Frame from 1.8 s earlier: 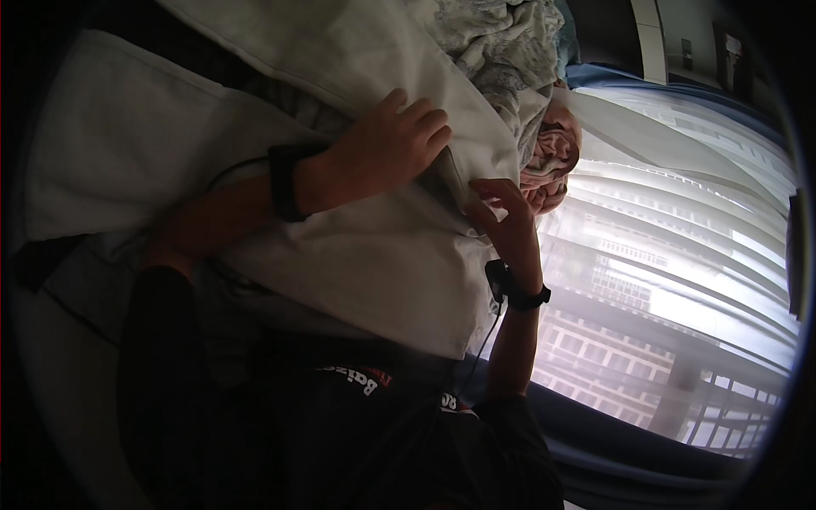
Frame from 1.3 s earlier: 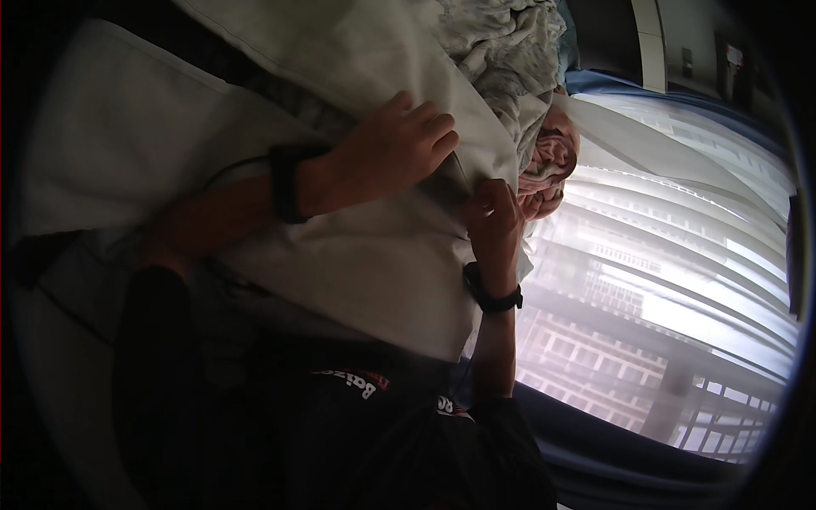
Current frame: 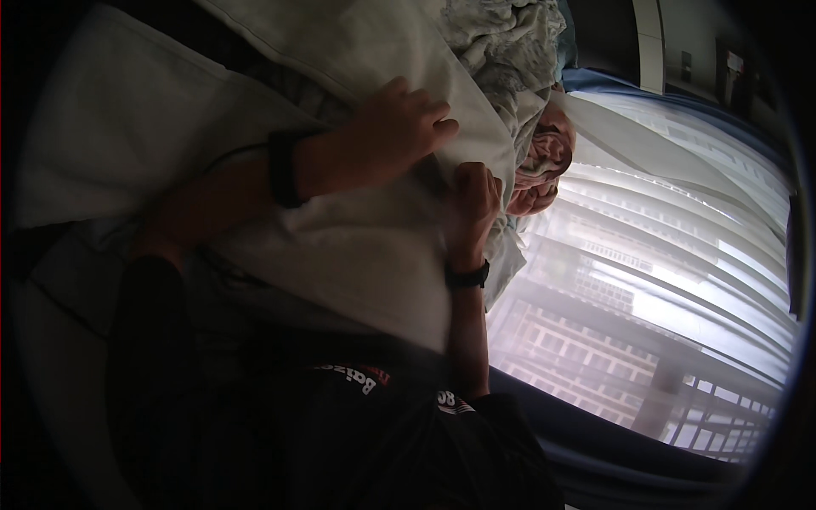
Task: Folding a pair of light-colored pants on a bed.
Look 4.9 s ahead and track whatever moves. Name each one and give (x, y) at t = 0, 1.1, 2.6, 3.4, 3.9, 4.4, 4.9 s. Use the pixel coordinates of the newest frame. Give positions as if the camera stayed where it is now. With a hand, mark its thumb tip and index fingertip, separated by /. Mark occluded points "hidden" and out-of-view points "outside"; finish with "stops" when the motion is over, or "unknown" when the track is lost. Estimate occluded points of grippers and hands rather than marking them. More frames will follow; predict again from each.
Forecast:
light-colored pants: (363, 217) (361, 205) (350, 175) (384, 57) (288, 46) (280, 23) (280, 42)
left hand: (421, 136)/(435, 129) (390, 123)/(395, 109) outside/(341, 0) unknown
right hand: (456, 180)/(461, 175) (482, 192)/(481, 191) (497, 196)/(504, 197) (513, 223)/(519, 217) (314, 131)/(330, 96) (214, 85)/(232, 65) (228, 86)/(232, 79)

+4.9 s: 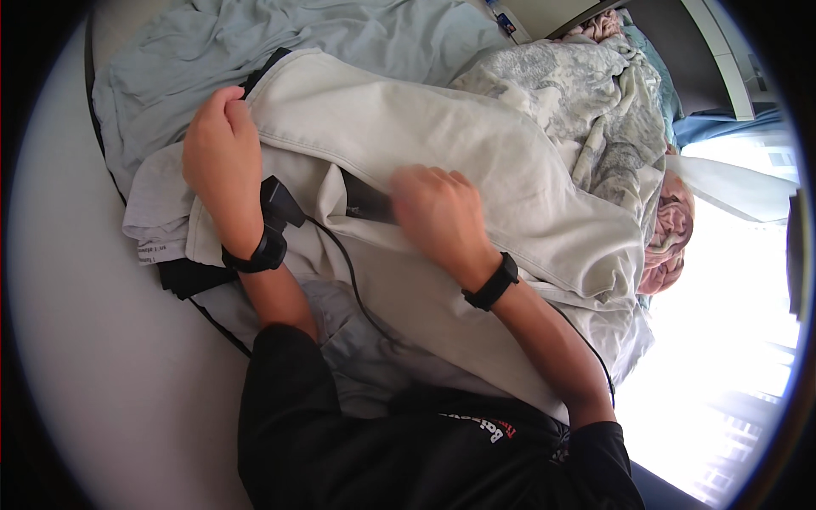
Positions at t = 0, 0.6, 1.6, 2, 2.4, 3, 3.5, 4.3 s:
light-colored pants: (440, 159) (436, 170) (464, 154) (467, 155) (467, 152) (458, 159) (448, 155) (513, 239)
left hand: (232, 98)/(236, 93) (261, 89)/(244, 92) (249, 97)/(249, 85) (253, 96)/(250, 85) (252, 96)/(251, 84) (251, 98)/(251, 86) (250, 100)/(248, 91) (330, 49)/(315, 38)
right hand: (403, 193)/(406, 187) (447, 88)/(456, 82) (477, 73)/(481, 52) (480, 93)/(488, 86) (466, 96)/(473, 89) (450, 104)/(451, 93) (454, 73)/(459, 71) (516, 163)/(517, 154)

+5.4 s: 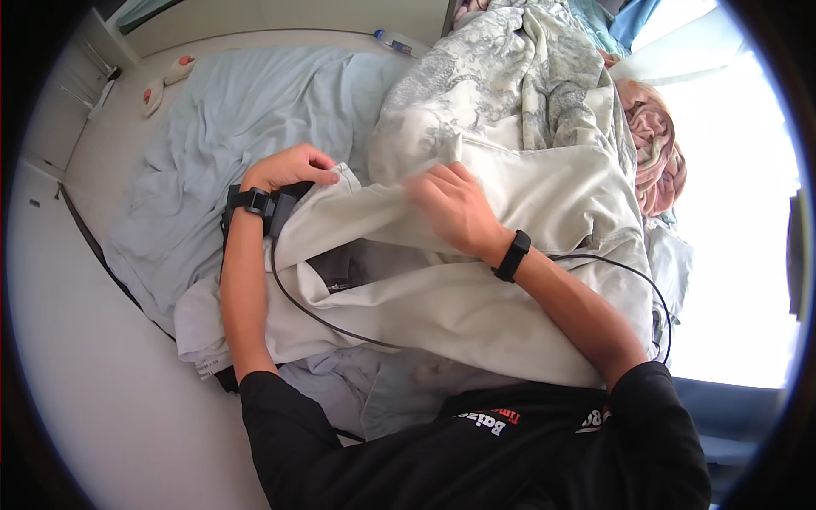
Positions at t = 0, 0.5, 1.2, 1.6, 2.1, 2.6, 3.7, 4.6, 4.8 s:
light-colored pants: (440, 236) (398, 209) (391, 215) (386, 215) (376, 217) (371, 230) (395, 222) (431, 224) (434, 226)
left hand: (338, 170)/(331, 178) (192, 138)/(205, 119) (183, 136)/(195, 130) (194, 138)/(191, 143) (187, 143)/(172, 149) (181, 144)/(170, 137) (189, 136)/(183, 131) stops
right hand: (422, 196)/(410, 192) (370, 151)/(363, 131) (329, 142)/(332, 122) (320, 133)/(330, 112) (296, 145)/(296, 125) (239, 152)/(234, 140) (406, 141)/(405, 114) (575, 157)/(573, 140) (577, 153)/(575, 137)

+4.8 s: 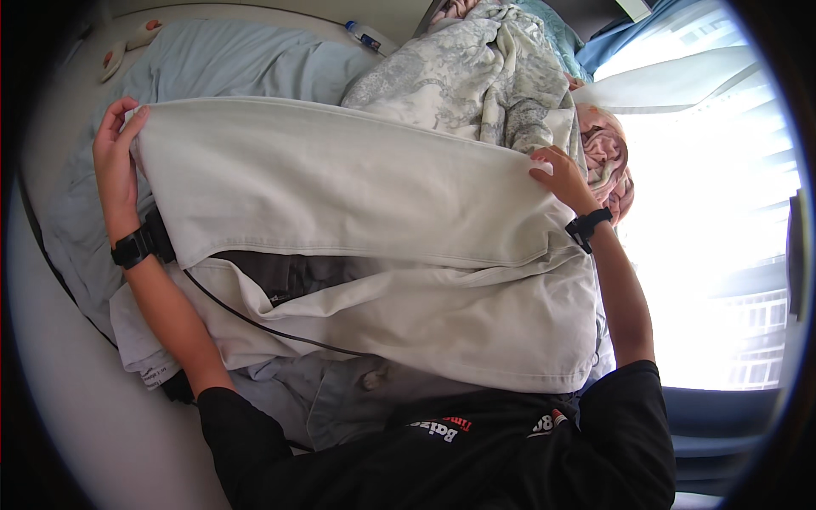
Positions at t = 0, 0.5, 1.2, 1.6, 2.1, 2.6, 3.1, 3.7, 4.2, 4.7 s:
right hand: (534, 168)/(534, 153) (515, 156)/(517, 149) (499, 155)/(501, 147) (488, 160)/(488, 153) (472, 154)/(473, 150) (455, 141)/(457, 140) (449, 146)/(450, 136) (432, 139)/(427, 130) (422, 146)/(418, 134) (420, 143)/(408, 128)

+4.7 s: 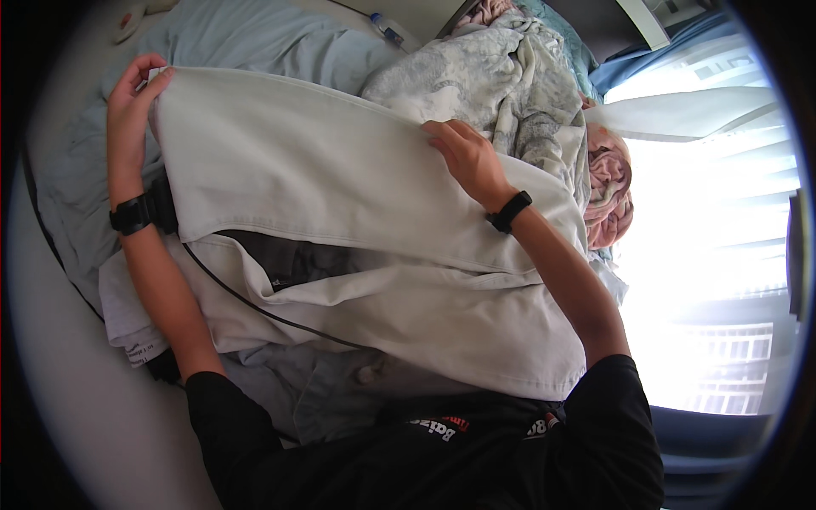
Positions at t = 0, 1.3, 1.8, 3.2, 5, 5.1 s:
light-colored pants: (390, 223) (389, 223) (388, 226) (374, 218) (367, 217) (366, 217)
right hand: (439, 142)/(429, 125) (422, 132)/(407, 119) (404, 134)/(405, 123) (378, 122)/(368, 100) (313, 111)/(335, 94) (311, 111)/(334, 94)

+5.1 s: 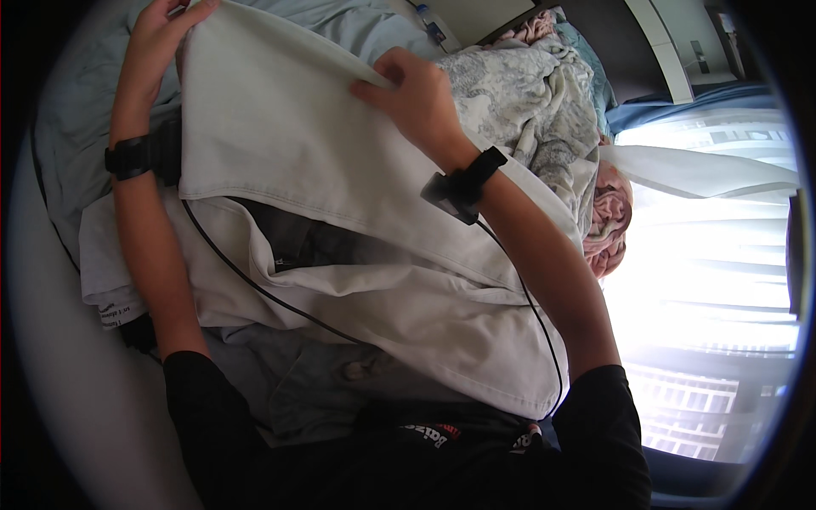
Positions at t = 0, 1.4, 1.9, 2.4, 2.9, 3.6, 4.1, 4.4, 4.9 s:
light-colored pants: (389, 210) (389, 216) (389, 214) (394, 213) (385, 204) (402, 191) stops
left hand: (211, 5)/outside (253, 64)/(257, 63) (247, 60)/(254, 56) (251, 37)/(256, 34) (242, 52)/(263, 14) (229, 64)/(247, 38) (215, 74)/(227, 34) (205, 82)/(207, 68) (212, 79)/(210, 81)
right hand: (355, 87)/(382, 76) (354, 101)/(359, 96) (419, 111)/(421, 97) (447, 130)/(454, 123) (445, 133)/(454, 126) (466, 145)/(473, 137) (471, 118)/(470, 121) (464, 115)/(458, 117) (419, 97)/(426, 101)

